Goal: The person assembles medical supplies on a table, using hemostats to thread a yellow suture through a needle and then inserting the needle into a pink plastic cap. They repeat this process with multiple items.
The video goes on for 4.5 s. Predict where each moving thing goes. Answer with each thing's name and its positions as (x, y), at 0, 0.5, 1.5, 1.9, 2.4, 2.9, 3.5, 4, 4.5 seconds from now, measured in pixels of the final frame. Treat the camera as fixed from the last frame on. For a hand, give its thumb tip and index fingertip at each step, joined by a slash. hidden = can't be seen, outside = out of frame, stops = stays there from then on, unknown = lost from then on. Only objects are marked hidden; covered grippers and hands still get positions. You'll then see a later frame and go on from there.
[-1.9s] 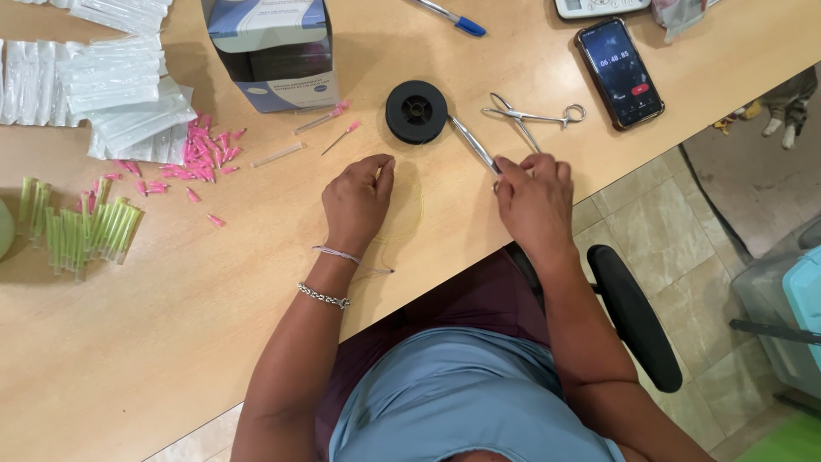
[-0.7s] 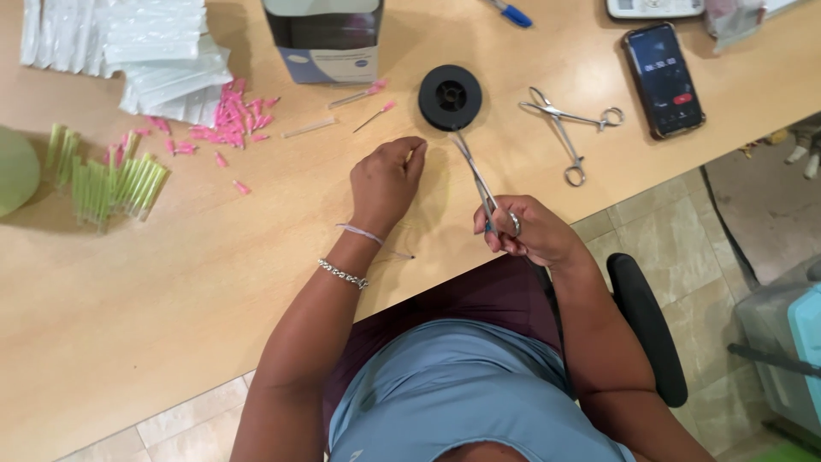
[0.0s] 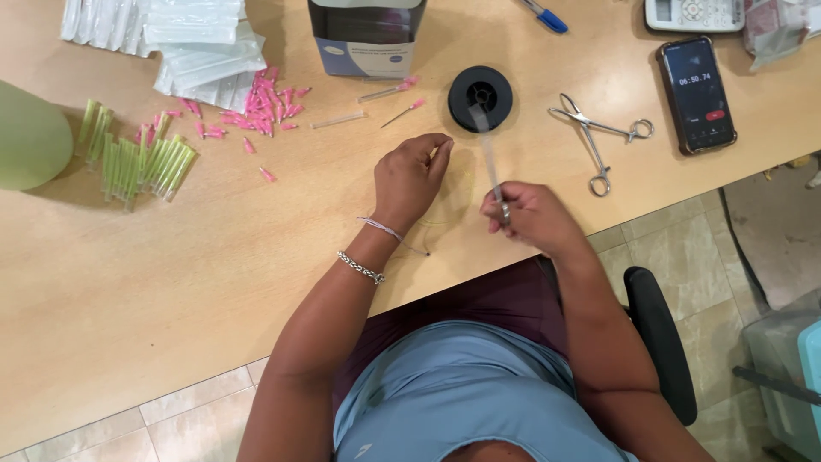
steel scissors: (493, 169) (541, 129) (530, 136) stops
thin metal needle: (396, 117) (396, 117) hidden hidden hidden (332, 98) (336, 96) stops
pink plastic needle hub: (418, 104) (418, 104) (418, 104) (393, 97) (355, 87) (305, 85) stops
yellow suture thread: (452, 193) (460, 183) hidden hidden hidden hidden (374, 116) stops
left hand: (447, 146)/(447, 143) (438, 136)/(440, 141) (425, 130)/(418, 115) (412, 116)/(414, 100) (362, 92)/(363, 91) (316, 90)/(306, 78) (308, 86)/(301, 70) stops
right hand: (484, 205)/(489, 207) (544, 171)/(556, 160) (512, 36)/(516, 38) (515, 4)/outside (459, 26)/(461, 25) (393, 79)/(399, 74) (380, 110)/(387, 118) stops

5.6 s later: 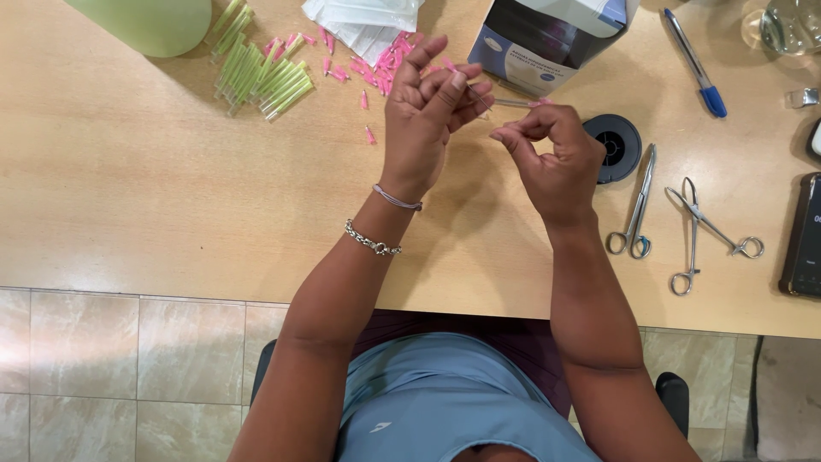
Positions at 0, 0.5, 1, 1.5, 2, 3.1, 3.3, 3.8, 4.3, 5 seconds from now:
thin metal needle: (473, 98) (479, 106) (510, 165) (508, 163) (509, 175) (508, 180) (508, 180) (508, 178) (509, 179) (508, 162)
pink plastic needle hub: (450, 69) (463, 73) (518, 134) (517, 125) (519, 139) (522, 141) (523, 142) (522, 141) (522, 143) (511, 129)
yellow suture thread: (494, 124) (491, 133) (512, 206) (540, 95) (516, 218) (507, 212) (537, 127) (536, 128) (537, 128) (525, 104)
left hand: (459, 77)/(443, 44) (471, 86)/(463, 74) (521, 147)/(523, 123) (517, 141)/(520, 117) (522, 151)/(523, 131) (522, 155)/(526, 134) (521, 155)/(527, 135) (521, 155)/(526, 134) (523, 155)/(528, 135) (511, 135)/(511, 116)
right hand: (493, 130)/(522, 128) (512, 133)/(531, 106) (619, 101)/(624, 99) (661, 86)/(642, 93) (619, 90)/(629, 93) (539, 122)/(537, 113) (549, 112)/(552, 113) (543, 119)/(538, 117) (546, 115)/(546, 117) (554, 121)/(535, 112)

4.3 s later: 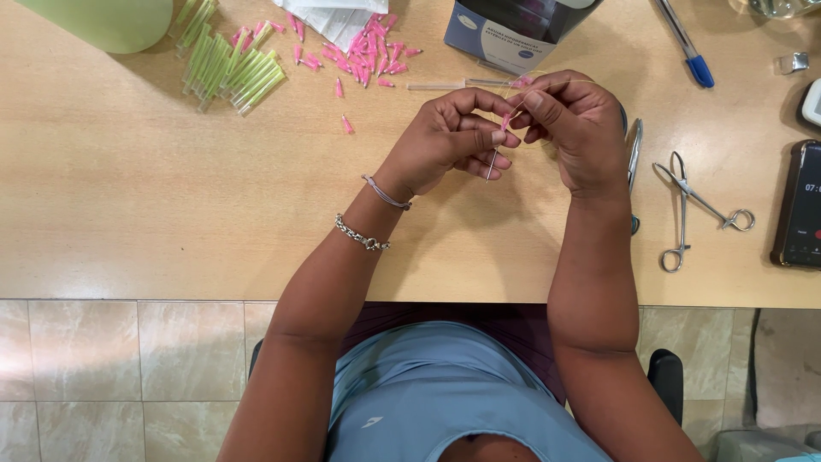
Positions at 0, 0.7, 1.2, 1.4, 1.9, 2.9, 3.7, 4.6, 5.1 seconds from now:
curved steel hemostat: (688, 196) (688, 196) (688, 196) (688, 196) (688, 196) (686, 224) (519, 204) (518, 195) (516, 195)
thin metal needle: (493, 163) (489, 146) (523, 147) (531, 175) (550, 181) (550, 169) (547, 159) (544, 152) (541, 152)
pink plastic needle hub: (504, 124) (491, 111) (511, 131) (515, 165) (520, 173) (518, 163) (516, 159) stops
yellow suture thread: (518, 108) (504, 84) (516, 82) (505, 102) (511, 109) (510, 108) (497, 103) (479, 109) (473, 111)
left hand: (505, 138)/(510, 116) (491, 117)/(491, 97) (523, 141)/(514, 119) (524, 170)/(513, 156) (525, 180)/(521, 168) (522, 171)/(519, 159) (518, 161)/(516, 154) (513, 153)/(517, 155) (511, 154)/(515, 156)
right hand: (527, 94)/(528, 96) (535, 100)/(516, 91) (518, 152)/(527, 144) (538, 175)/(540, 172) (659, 216)/(692, 190) (674, 269)/(701, 252) (495, 257)/(491, 242) (481, 235)/(495, 247) (477, 237)/(495, 247)

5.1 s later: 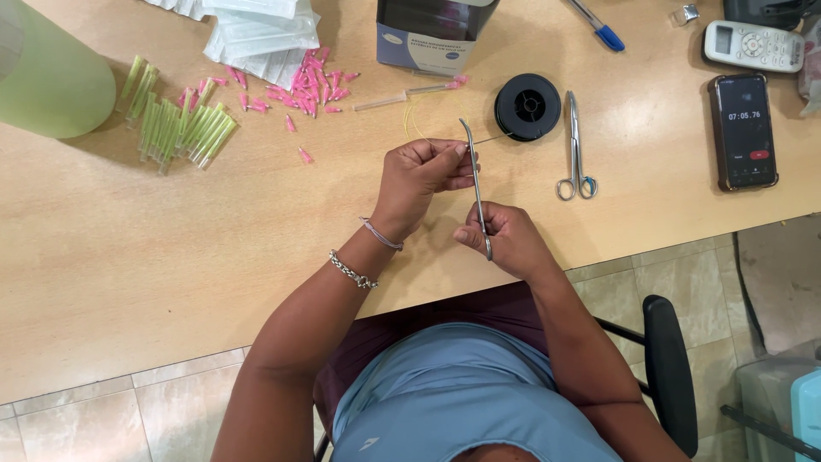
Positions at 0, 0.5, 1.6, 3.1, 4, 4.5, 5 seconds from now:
curved steel hemostat: (477, 185) (478, 188) (470, 188) (635, 142) (616, 147) stops
thin metal needle: (489, 140) (490, 142) (485, 146) (489, 127) (529, 164) hidden hidden
pink plastic needle hub: (464, 146) (464, 149) (459, 150) (465, 144) (489, 171) hidden hidden
yellow suture thread: (418, 118) (420, 115) (421, 110) (416, 115) (469, 153) hidden hidden
left hand: (462, 148)/(467, 149) (463, 150)/(468, 150) (457, 153)/(459, 151) (456, 150)/(466, 147) (482, 171)/(489, 171) (285, 71)/(292, 60) (116, 101)/(87, 85)
right hand: (453, 233)/(472, 238) (454, 234)/(471, 237) (440, 228)/(470, 234) (636, 183)/(649, 164) (511, 164)/(513, 167) unknown

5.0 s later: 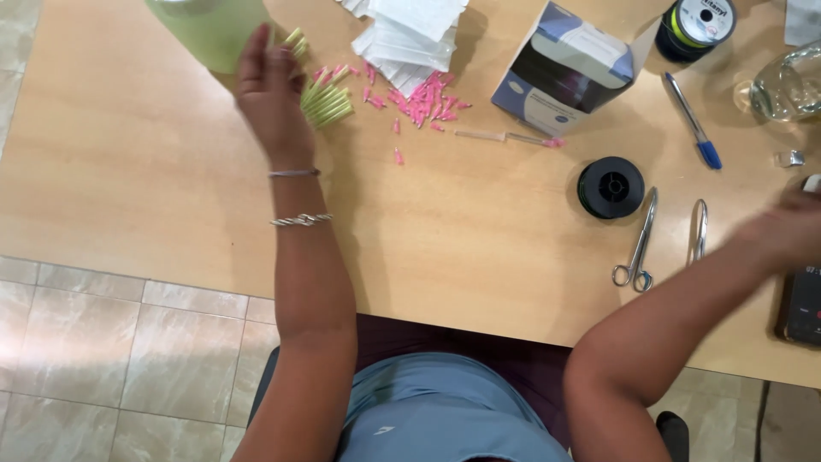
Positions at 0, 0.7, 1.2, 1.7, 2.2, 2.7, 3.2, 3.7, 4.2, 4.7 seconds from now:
thin metal needle: hidden (508, 160) (502, 165) (506, 167) (506, 188) (505, 189) (505, 190) (507, 189) (516, 168) (544, 220)
yellow suture thread: hidden (599, 128) (598, 129) (519, 151) (518, 165) (501, 140) (504, 139) (509, 138) (520, 157) (530, 174)
left hand: (281, 49)/(265, 30) (499, 155)/(496, 141) (492, 169)/(495, 163) (508, 170)/(507, 164) (514, 182)/(512, 174) (513, 184)/(511, 175) (513, 185)/(512, 174) (516, 183)/(514, 174) (512, 172)/(512, 166) (542, 223)/(540, 216)
right hand: outside (519, 149)/(526, 153) (507, 157)/(519, 140) (533, 149)/(525, 145) (532, 149)/(531, 152) (528, 154)/(530, 160) (530, 155)/(530, 159) (536, 156)/(534, 163) (526, 166)/(528, 164) (614, 279)/(637, 269)

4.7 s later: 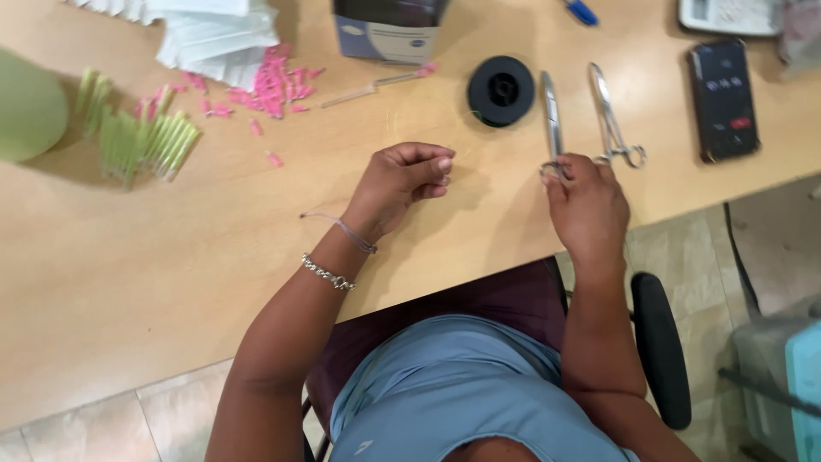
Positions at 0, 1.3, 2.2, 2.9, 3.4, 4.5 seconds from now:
curved steel hemostat: (609, 114) (492, 213) (482, 199) stops
thin metal needle: (452, 158) (462, 154) (476, 173) stops
yellow suture thread: (417, 118) (453, 124) (456, 133) (444, 133) (451, 132) (459, 128)
left hand: (450, 162)/(448, 155) (461, 172)/(459, 156) (464, 187)/(471, 171) stops
right hand: (545, 181)/(562, 162) (497, 297)/(465, 256) (525, 282)/(456, 253) (508, 277)/(464, 258) (494, 270)/(468, 260) (500, 281)/(455, 254)

